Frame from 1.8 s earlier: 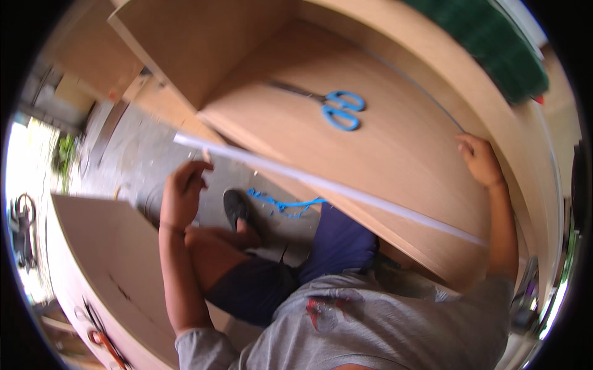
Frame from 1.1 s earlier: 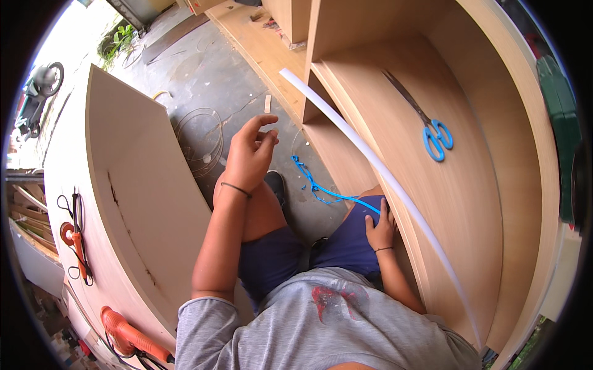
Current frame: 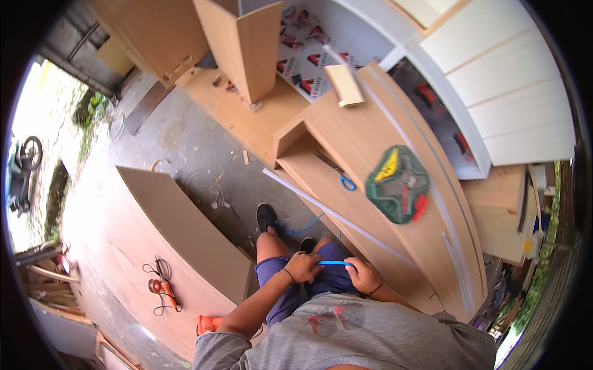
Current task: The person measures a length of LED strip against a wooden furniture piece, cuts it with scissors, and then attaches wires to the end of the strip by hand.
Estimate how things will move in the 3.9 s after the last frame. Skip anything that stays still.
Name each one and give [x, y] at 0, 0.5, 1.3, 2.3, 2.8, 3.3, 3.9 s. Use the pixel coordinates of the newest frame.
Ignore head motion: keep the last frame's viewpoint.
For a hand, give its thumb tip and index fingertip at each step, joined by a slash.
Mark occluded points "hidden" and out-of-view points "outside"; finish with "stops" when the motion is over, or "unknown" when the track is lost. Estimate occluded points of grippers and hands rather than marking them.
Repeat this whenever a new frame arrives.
LED strip with blue backing: [334, 263] [425, 289] [497, 330] [419, 345] [440, 342] [491, 355] [494, 349]
white plastic reel: hidden hidden [423, 338] hidden hidden [441, 363] [457, 348]
left hand: [319, 269]/[322, 261] [392, 254]/[394, 248] [563, 171]/[559, 167] [398, 301]/[391, 296] [427, 305]/[418, 301] [477, 255]/[475, 259] [497, 277]/[495, 280]
right hand: [348, 266]/[348, 261] [446, 320]/[445, 317] outside unknown

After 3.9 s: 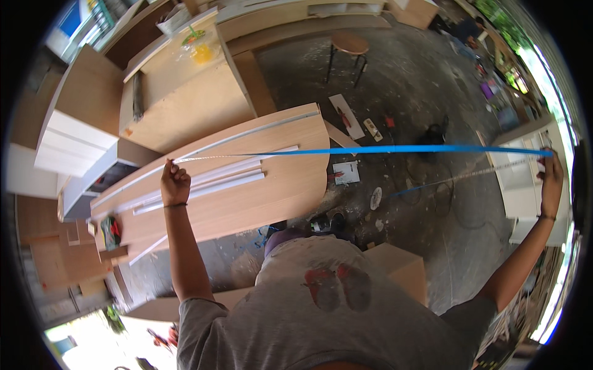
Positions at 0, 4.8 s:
LED strip with blue backing: [371, 149] [281, 197]
white plastic reel: [376, 198] [387, 187]
right hand: [547, 153]/[544, 147] [396, 174]/[393, 174]

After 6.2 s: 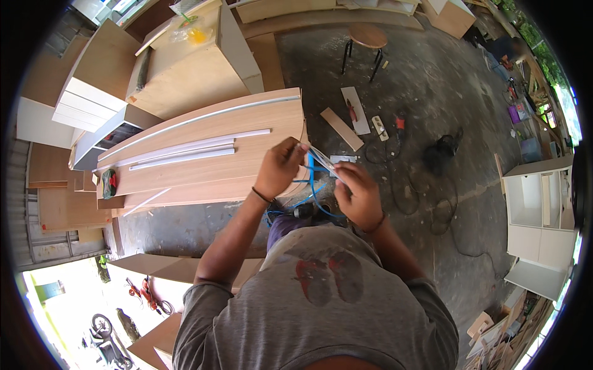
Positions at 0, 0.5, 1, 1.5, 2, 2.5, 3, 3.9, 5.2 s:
LED strip with blue backing: [311, 165] [319, 155] [343, 196] [340, 203] [289, 144] [304, 166] [328, 176] [335, 202] [311, 203]
white plastic reel: [324, 162] [391, 139] [400, 143] [374, 152] [345, 162] [395, 146] [361, 143] [354, 172] [325, 208]
left hand: [305, 145]/[303, 158] [294, 162]/[297, 168] [316, 218]/[314, 230] [330, 222]/[333, 237] [237, 138]/[256, 157] [253, 173]/[257, 179] [330, 178]/[330, 157] [334, 203]/[340, 214] [294, 199]/[300, 232]
right hand: [339, 184]/[337, 169] [399, 172]/[405, 159] [387, 162]/[396, 151] [345, 169]/[381, 143] [356, 187]/[358, 168] [408, 170]/[403, 162] [378, 159]/[366, 150] [378, 188]/[373, 172] [352, 216]/[353, 204]

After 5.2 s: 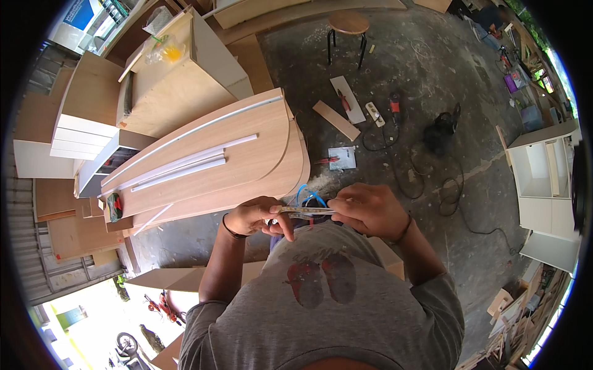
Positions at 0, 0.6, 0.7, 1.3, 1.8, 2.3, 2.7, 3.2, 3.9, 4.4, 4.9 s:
LED strip with blue backing: [295, 209] [275, 203] [274, 199] [289, 205] [271, 194] [272, 177] [253, 181] [257, 187] [230, 176] [228, 165] [252, 177]
white plastic reel: [310, 212] [312, 202] [327, 198] [313, 193] [328, 202] [322, 182] [318, 199] [300, 218] [238, 171] [287, 144] [269, 216]
left hand: [274, 208]/[287, 238] [255, 209]/[270, 243] [253, 204]/[268, 237] [274, 214]/[278, 238] [250, 195]/[259, 208] [249, 182]/[256, 196] [216, 177]/[227, 192] [220, 189]/[232, 202] [215, 183]/[240, 193] [196, 183]/[215, 193] [230, 185]/[250, 195]
right hand: [340, 217]/[339, 205] [331, 215]/[327, 202] [346, 205]/[344, 193] [337, 199]/[333, 195] [344, 194]/[342, 180] [334, 190]/[333, 171] [347, 191]/[340, 180] [314, 201]/[301, 189] [288, 189]/[282, 177] [305, 162]/[300, 149] [277, 188]/[263, 180]

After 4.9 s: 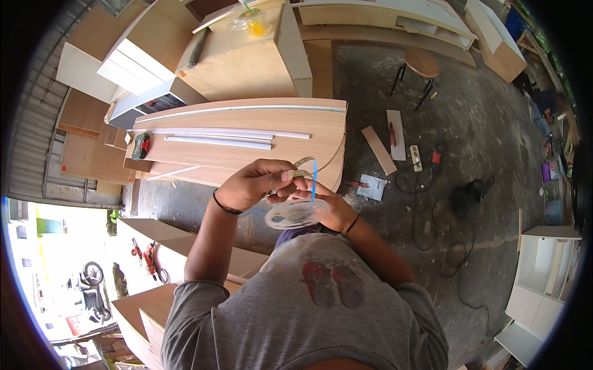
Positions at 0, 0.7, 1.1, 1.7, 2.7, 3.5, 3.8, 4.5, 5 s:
LED strip with blue backing: [301, 173] [229, 146] [213, 181] [185, 173] [180, 183] [186, 174] [216, 170] [240, 175] [232, 157]
white plastic reel: [296, 214] [292, 184] [264, 184] [175, 185] [130, 185] [261, 172] [309, 170] [265, 184] [228, 186]
left hand: [289, 171]/[301, 188] [203, 153]/[217, 160] [196, 189]/[203, 196] [157, 179]/[166, 184] [138, 186]/[147, 196] [135, 186]/[139, 188] [165, 179]/[170, 185] [244, 177]/[251, 176] [225, 157]/[234, 161]
right hand: [315, 192]/[303, 180] [315, 200]/[314, 169] [296, 179]/[284, 170] [272, 192]/[268, 181] [223, 198]/[224, 184] [272, 176]/[269, 169] [314, 168]/[308, 159] [270, 155]/[275, 148] [272, 163]/[255, 160]

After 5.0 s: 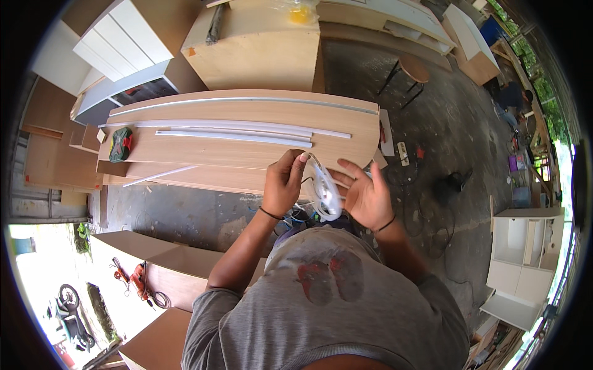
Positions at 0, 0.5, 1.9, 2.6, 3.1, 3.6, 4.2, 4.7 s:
LED strip with blue backing: [310, 157] [304, 163] [325, 206] [335, 187] [367, 142] [349, 107] [354, 122] [350, 120]
white plastic reel: [324, 192] [325, 175] [311, 175] [370, 169] [404, 171] [426, 173] hidden hidden
left hand: [304, 156]/[308, 161] [300, 166]/[305, 171] [315, 202]/[318, 210] [329, 177]/[325, 187] [368, 132]/[363, 140] [334, 104]/[326, 107] [341, 118]/[337, 120] [340, 117]/[337, 118]
right hand: [373, 166]/[340, 161] [338, 188]/[334, 172] [316, 202]/[311, 167] [376, 173]/[377, 167] [393, 133]/[383, 133] [378, 115]/[375, 120] [382, 129]/[382, 129] [363, 125]/[360, 123]

